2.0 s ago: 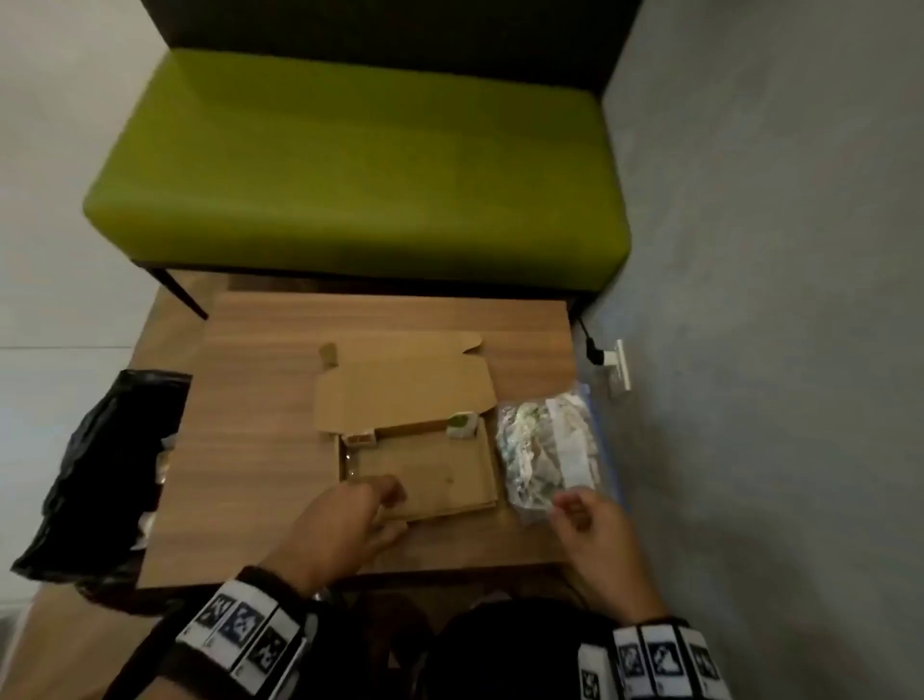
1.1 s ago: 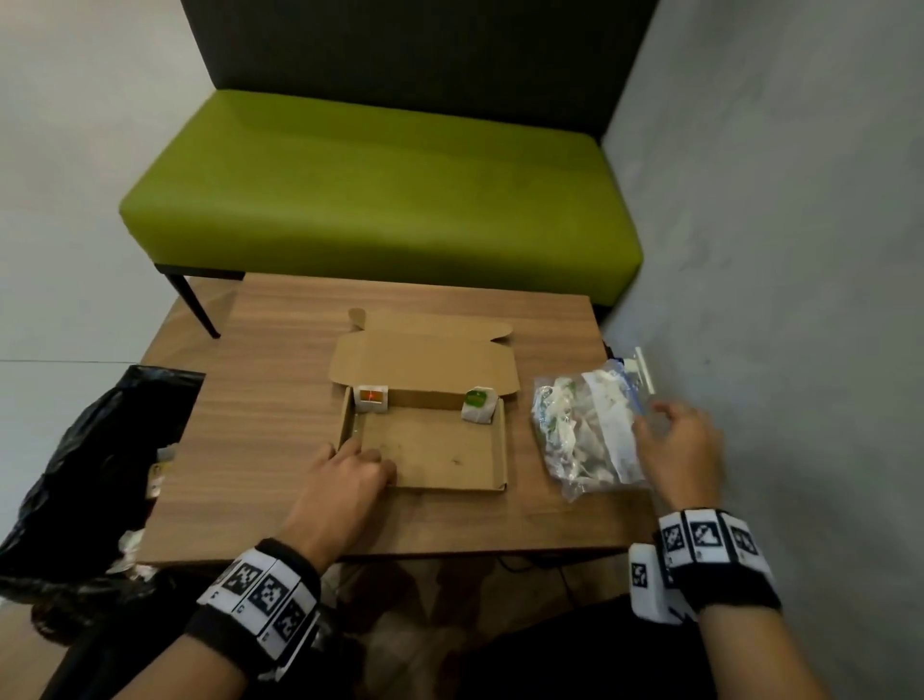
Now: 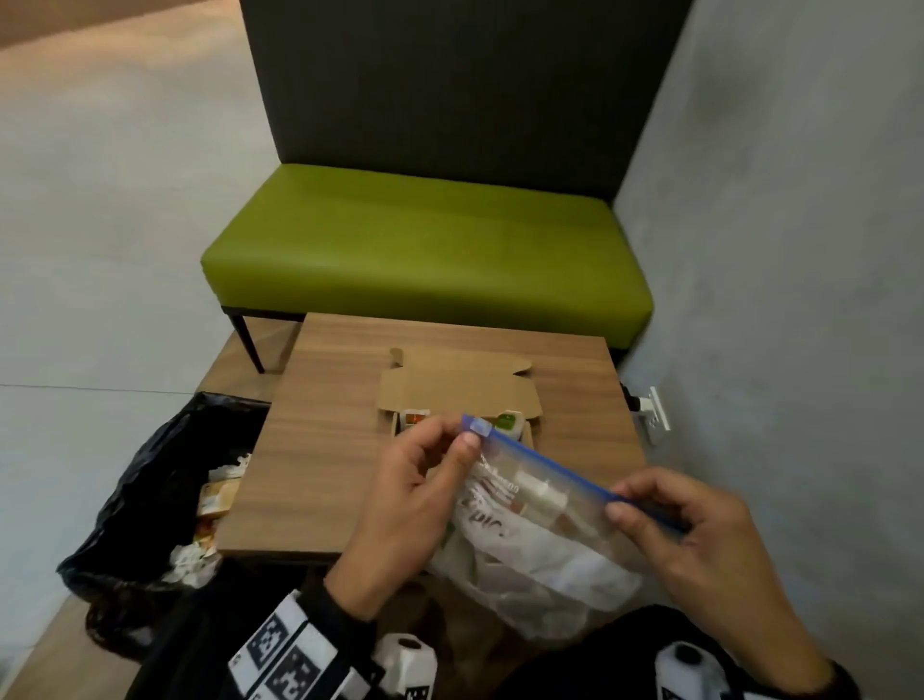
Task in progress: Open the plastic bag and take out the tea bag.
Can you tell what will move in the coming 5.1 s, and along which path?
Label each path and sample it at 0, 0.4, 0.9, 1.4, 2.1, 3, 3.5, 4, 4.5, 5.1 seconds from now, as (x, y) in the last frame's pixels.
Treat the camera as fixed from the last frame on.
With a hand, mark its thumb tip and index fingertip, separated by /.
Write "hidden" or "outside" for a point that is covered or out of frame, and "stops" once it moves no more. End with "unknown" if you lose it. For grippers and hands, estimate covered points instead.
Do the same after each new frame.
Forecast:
clear zip plastic bag of tea bags: (537, 537) (475, 545) (418, 505) (460, 567) (507, 571) (482, 640) (474, 653) (475, 690) (463, 623) (478, 621)
left hand: (472, 433)/(491, 439) (447, 456)/(466, 452) (320, 441)/(342, 450) (365, 500)/(388, 518) (448, 624)/(461, 637) (434, 565)/(456, 576) (432, 591)/(443, 611) (487, 597)/(488, 595) (413, 541)/(425, 571) (416, 563)/(429, 593)
right hand: (601, 519)/(606, 507) (446, 460)/(445, 445) (513, 482)/(514, 480) (585, 522)/(617, 614) (536, 543)/(508, 563) (515, 599)/(511, 615) (531, 591)/(510, 608) (504, 591)/(481, 616) (509, 621)/(534, 616) (526, 604)/(506, 625)

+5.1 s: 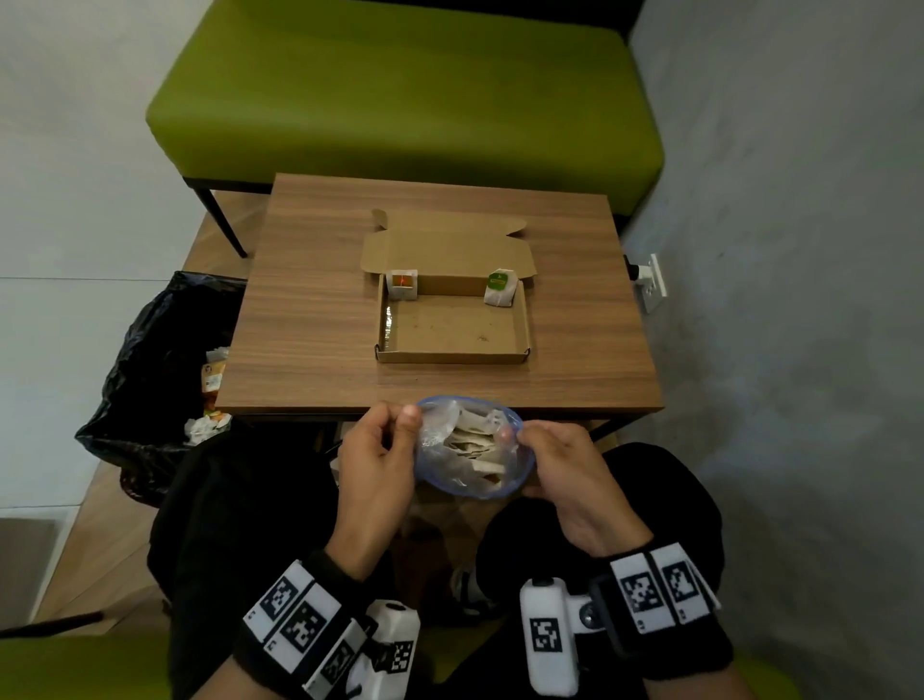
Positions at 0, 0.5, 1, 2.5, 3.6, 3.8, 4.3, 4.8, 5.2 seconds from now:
clear zip plastic bag of tea bags: (471, 449) (485, 487) (482, 472) (470, 446) (475, 447) (481, 444) (482, 463) (469, 455) (466, 435)
left hand: (408, 401)/(423, 427) (485, 443)/(486, 440) (455, 416)/(462, 440) (440, 384)/(438, 412) (452, 384)/(451, 423) (447, 386)/(450, 428) (486, 417)/(486, 388) (460, 389)/(457, 408) (446, 379)/(447, 421)
right hand: (516, 437)/(497, 453) (506, 431)/(484, 446) (509, 407)/(513, 405) (500, 412)/(504, 410) (487, 425)/(511, 398) (510, 410)/(525, 393) (511, 411)/(502, 424) (502, 387)/(508, 380) (501, 398)/(485, 403)

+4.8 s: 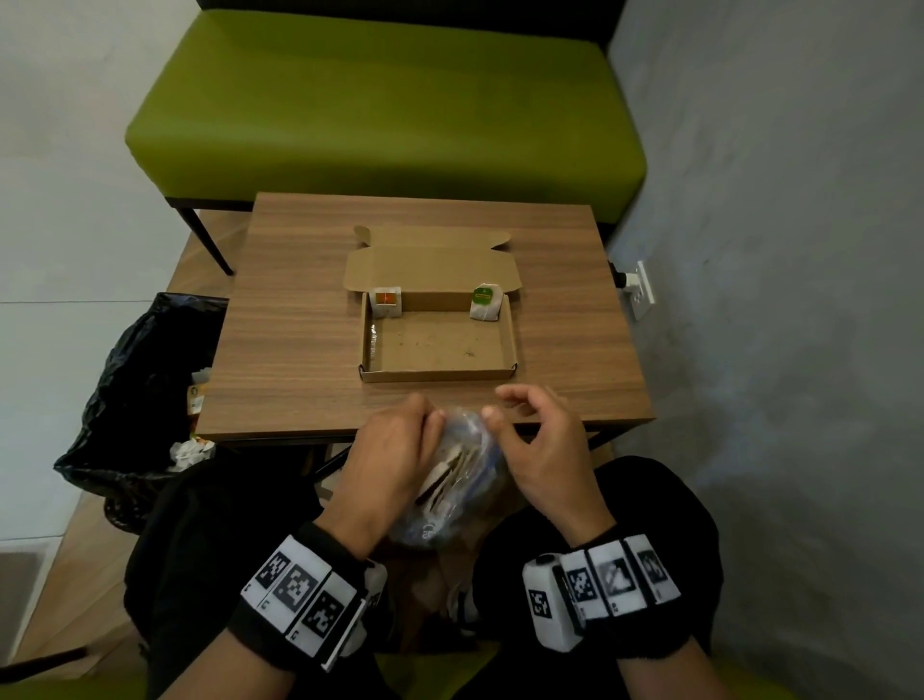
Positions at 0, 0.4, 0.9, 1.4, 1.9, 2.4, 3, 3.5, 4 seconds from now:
clear zip plastic bag of tea bags: (455, 479) (451, 459) (460, 486) (437, 467) (453, 458) (465, 482) (468, 450) (400, 392) (420, 369)
left hand: (443, 411)/(441, 430) (428, 402)/(431, 444) (463, 432)/(458, 409) (413, 394)/(420, 423) (389, 402)/(399, 439) (462, 408)/(451, 432) (432, 401)/(435, 441) (347, 372)/(378, 380) (380, 376)/(399, 392)
right hand: (486, 408)/(493, 400) (486, 418)/(470, 423) (484, 420)/(459, 436) (462, 452)/(473, 445) (505, 435)/(481, 444) (482, 403)/(476, 413) (513, 415)/(498, 432) (450, 375)/(474, 363) (471, 375)/(470, 358)

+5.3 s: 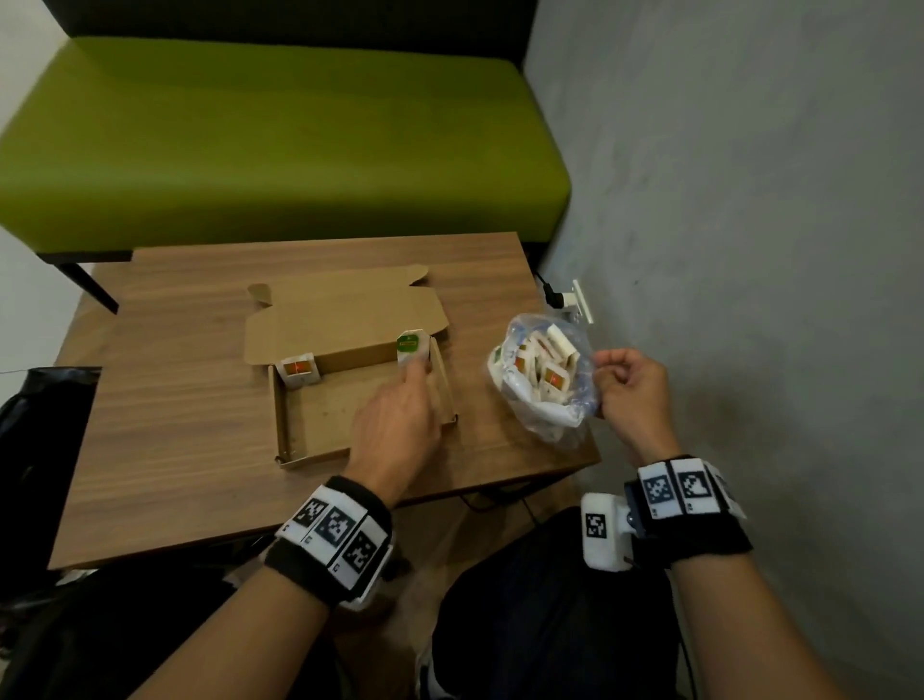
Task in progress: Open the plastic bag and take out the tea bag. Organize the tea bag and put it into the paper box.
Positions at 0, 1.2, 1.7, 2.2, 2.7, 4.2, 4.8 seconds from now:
clear zip plastic bag of tea bags: (544, 375) (516, 390) (507, 388) (502, 395) (513, 404) (496, 386) (496, 386)
bunch of orange-label tea bags: hidden hidden hidden (512, 375) (528, 352) (469, 322) (317, 322)
white tea bag with orange tag: hidden hidden hidden (541, 390) (564, 367) (514, 332) (384, 333)
left hand: (439, 399)/(433, 362) (496, 428)/(504, 383) (497, 438)/(509, 395) (499, 434)/(499, 387) (507, 434)/(516, 383) (465, 343)/(437, 301) (319, 330)/(322, 313)
right hand: (600, 373)/(591, 362) (527, 412)/(551, 401) (505, 402)/(522, 393) (522, 385)/(529, 380) (543, 362)/(543, 358) (490, 330)/(485, 325) (363, 329)/(360, 322)

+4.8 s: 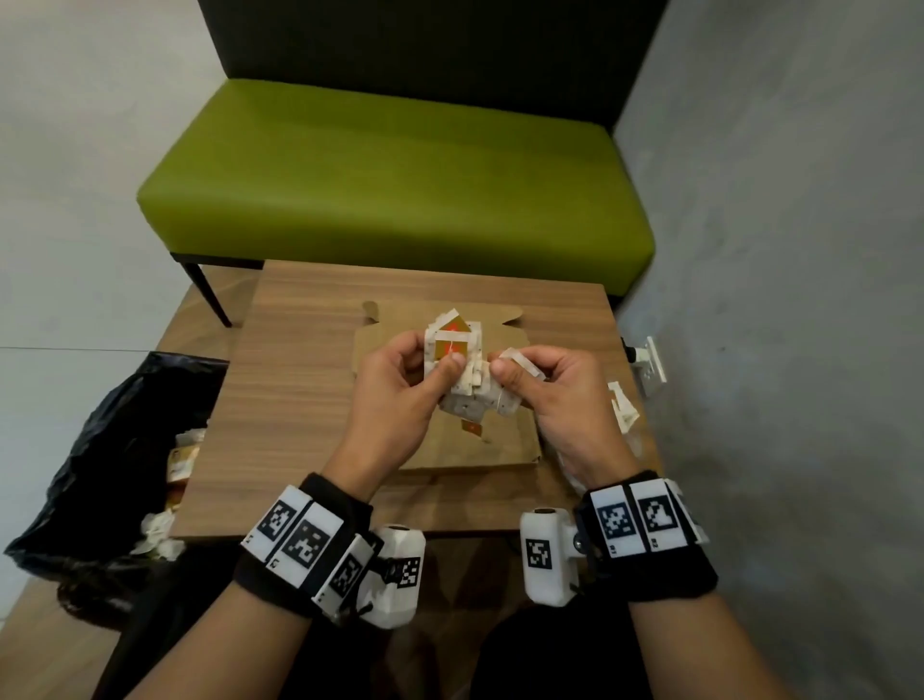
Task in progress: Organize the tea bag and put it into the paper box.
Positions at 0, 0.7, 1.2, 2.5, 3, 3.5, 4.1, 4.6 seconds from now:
bunch of orange-label tea bags: (453, 351) (124, 321) (210, 383) (278, 407) (273, 403) (292, 372) (350, 394) (347, 388)
white tea bag with orange tag: (517, 369) (352, 394) (349, 421) (398, 393) (391, 376) stops
white tea bag with loose string and orange tag: hidden (262, 352) (304, 406) (348, 449) (346, 452) (343, 438) (324, 437) (328, 429)
left hand: (455, 358)/(457, 343) (218, 319)/(222, 305) (283, 382)/(283, 374) (331, 426)/(336, 412) (337, 426)/(340, 406) (331, 453)/(331, 422) (311, 430)/(316, 416) (314, 424)/(319, 409)
right hand: (494, 362)/(491, 356) (334, 375)/(339, 375) (352, 416)/(352, 416) (404, 391)/(417, 382) (335, 414)/(341, 411) (373, 381)/(374, 374) (404, 397)/(405, 394) (413, 385)/(416, 373)

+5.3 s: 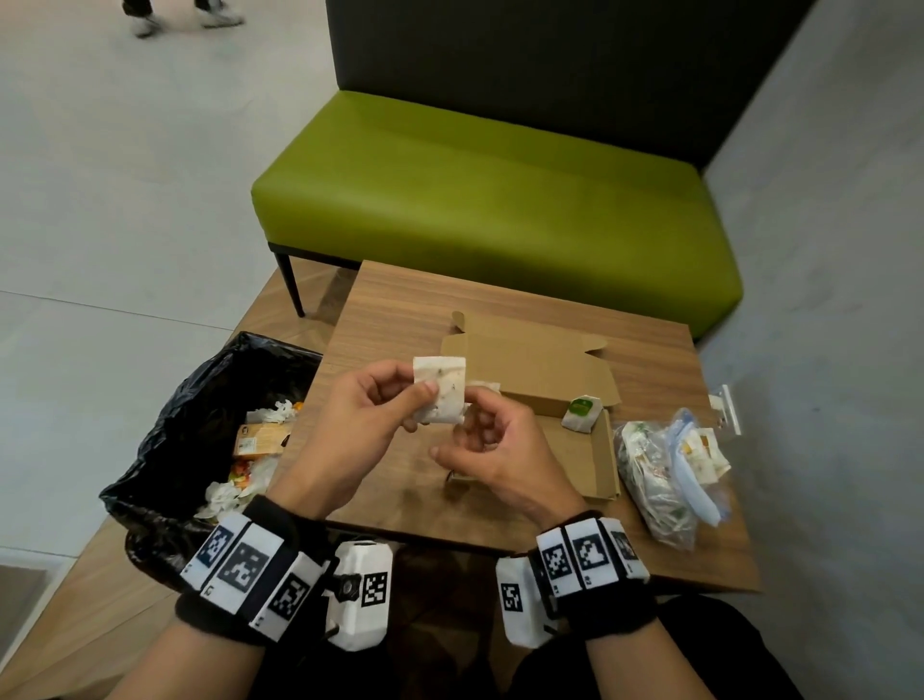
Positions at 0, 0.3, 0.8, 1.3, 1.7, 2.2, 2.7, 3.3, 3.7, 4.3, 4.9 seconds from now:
white tea bag with loose string and orange tag: (439, 390) (454, 425) (452, 437) (469, 414) (449, 409) (450, 421) (451, 434) (479, 425) (504, 424) (475, 435) (489, 438)
left hand: (432, 385)/(439, 382) (453, 420)/(461, 407) (451, 427)/(455, 430) (461, 404)/(464, 399) (446, 400)/(454, 382) (456, 422)/(471, 399) (471, 425)/(478, 400) (468, 426)/(476, 419) (462, 442)/(449, 431) (466, 453)/(452, 443) (672, 513)/(702, 476)
right hand: (432, 449)/(439, 396) (434, 436)/(428, 430) (456, 478)/(458, 458) (449, 474)/(447, 452) (480, 444)/(465, 439) (493, 429)/(486, 417) (460, 424)/(464, 419) (485, 427)/(492, 423) (507, 426)/(513, 427) (473, 433)/(494, 440) (716, 452)/(733, 438)

